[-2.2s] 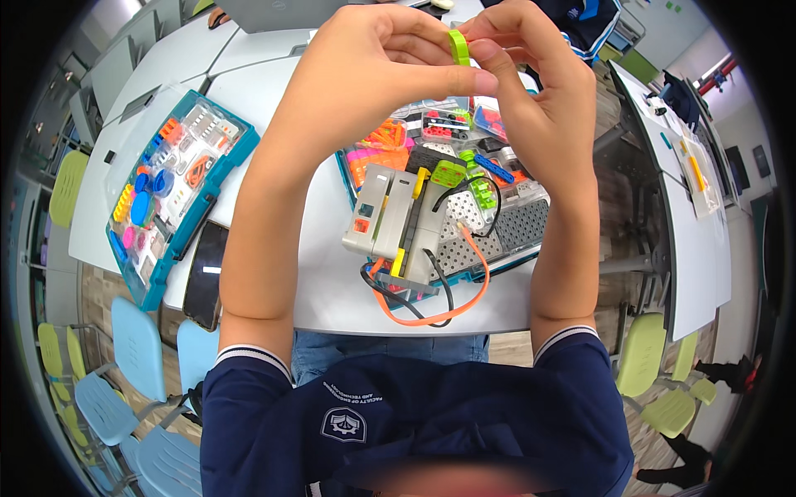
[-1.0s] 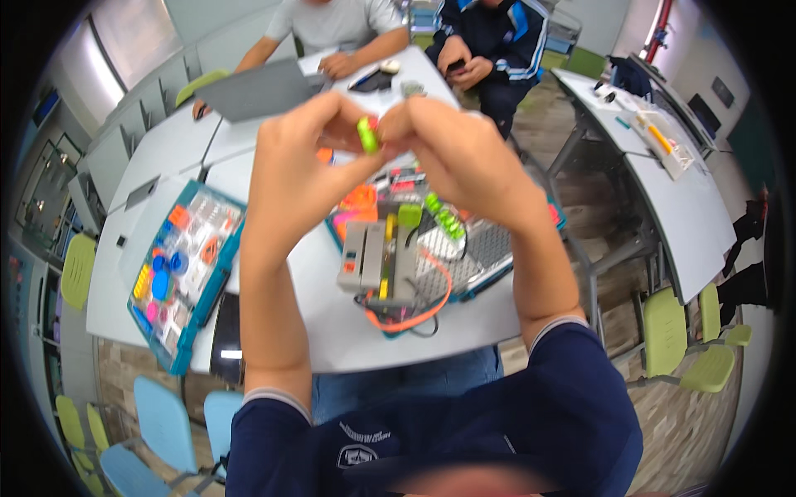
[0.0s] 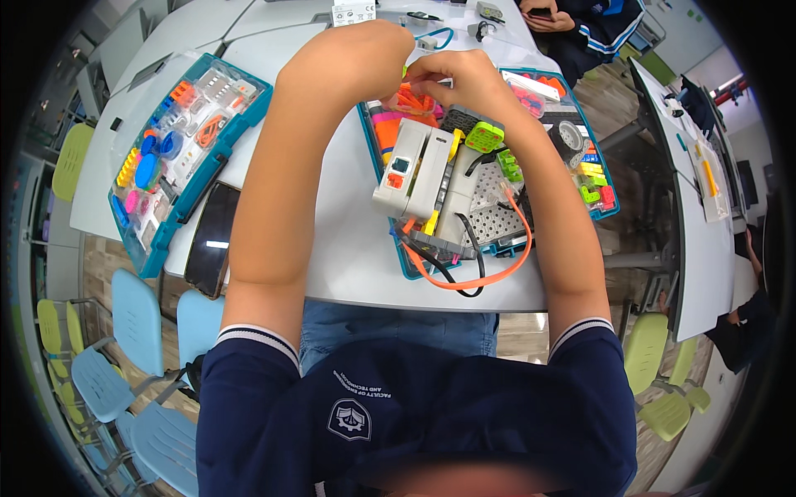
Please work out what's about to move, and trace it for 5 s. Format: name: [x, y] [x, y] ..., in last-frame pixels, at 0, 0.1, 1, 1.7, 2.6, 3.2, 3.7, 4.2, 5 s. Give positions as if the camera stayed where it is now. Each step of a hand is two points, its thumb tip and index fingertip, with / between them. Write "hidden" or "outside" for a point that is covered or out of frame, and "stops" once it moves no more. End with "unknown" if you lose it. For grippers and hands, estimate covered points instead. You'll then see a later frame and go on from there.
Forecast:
small lime green perforated block: [404, 72] [407, 74] [415, 67] [349, 13] [446, 18] [463, 25] [463, 26] [456, 19] [444, 9]
left hand: [377, 97]/[382, 69] [378, 99]/[384, 72] [399, 85]/[391, 58] [350, 44]/[330, 18] [438, 39]/[441, 4] [449, 29]/[449, 13] [450, 27]/[451, 14] outside [450, 28]/[446, 0]
right hand: [414, 86]/[405, 76] [416, 88]/[407, 77] [423, 71]/[422, 69] [420, 84]/[426, 79] [442, 33]/[433, 47] [465, 18]/[448, 26] [471, 18]/[454, 27] [442, 55]/[436, 55] [463, 22]/[454, 23]

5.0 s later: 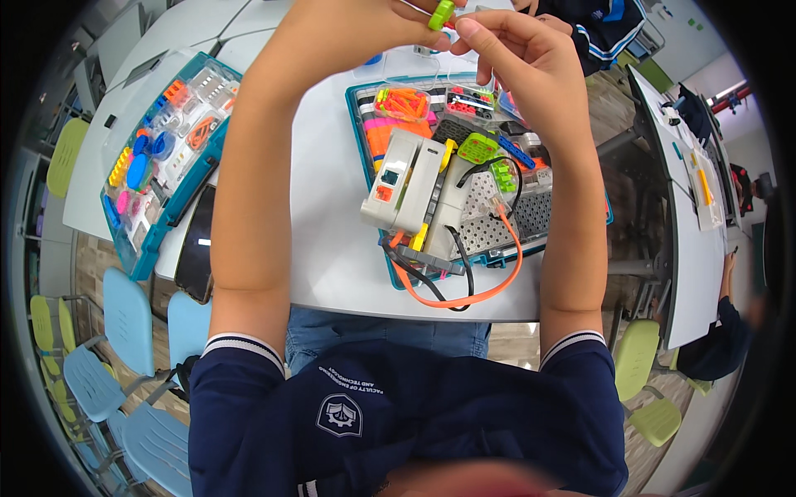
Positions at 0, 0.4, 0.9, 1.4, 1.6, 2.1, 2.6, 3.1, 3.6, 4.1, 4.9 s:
small lime green perforated block: [442, 14] [469, 24] outside [408, 15] [408, 34] [489, 34] [511, 54] [622, 150] [595, 184] [589, 186] [585, 187]
left hand: [447, 34]/[444, 5] [467, 35]/[470, 9] [382, 8]/outside [392, 32]/[408, 3] [392, 50]/[411, 22] [431, 38]/[446, 24] [479, 63]/[468, 44] [460, 30]/[450, 18] [445, 21]/[436, 8] [429, 17]/[425, 4] [427, 16]/[419, 3]
right hand: [461, 27]/[451, 28] [470, 31]/[466, 28] [501, 30]/[504, 26] [423, 83]/[424, 78] [430, 75]/[426, 67] [480, 40]/[488, 13] [513, 52]/[515, 38] [631, 151]/[631, 143] [610, 186]/[610, 178] [604, 187]/[601, 174] [601, 196]/[594, 178]

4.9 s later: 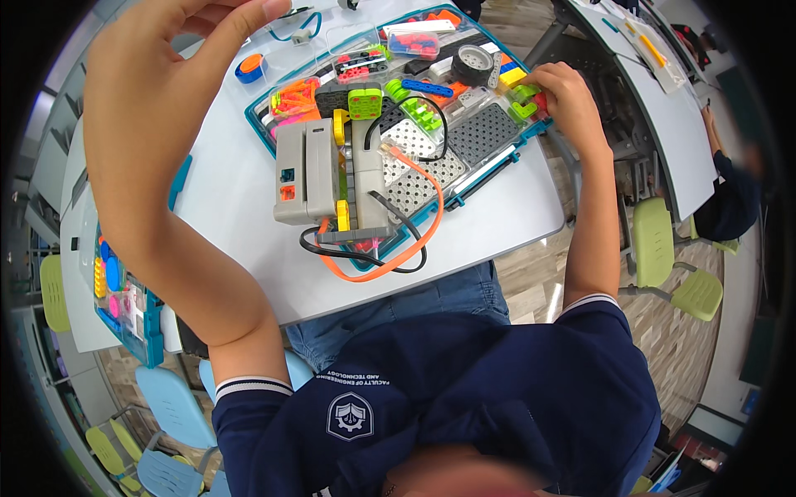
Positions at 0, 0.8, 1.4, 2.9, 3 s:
left hand: [252, 19]/[243, 11] [253, 22]/[245, 14] [249, 25]/[240, 17] [260, 38]/[259, 27] [266, 41]/[267, 29]
right hand: [545, 94]/[529, 80] [542, 81]/[531, 76] [527, 86]/[525, 81] [491, 49]/[479, 43] [470, 44]/[459, 38]

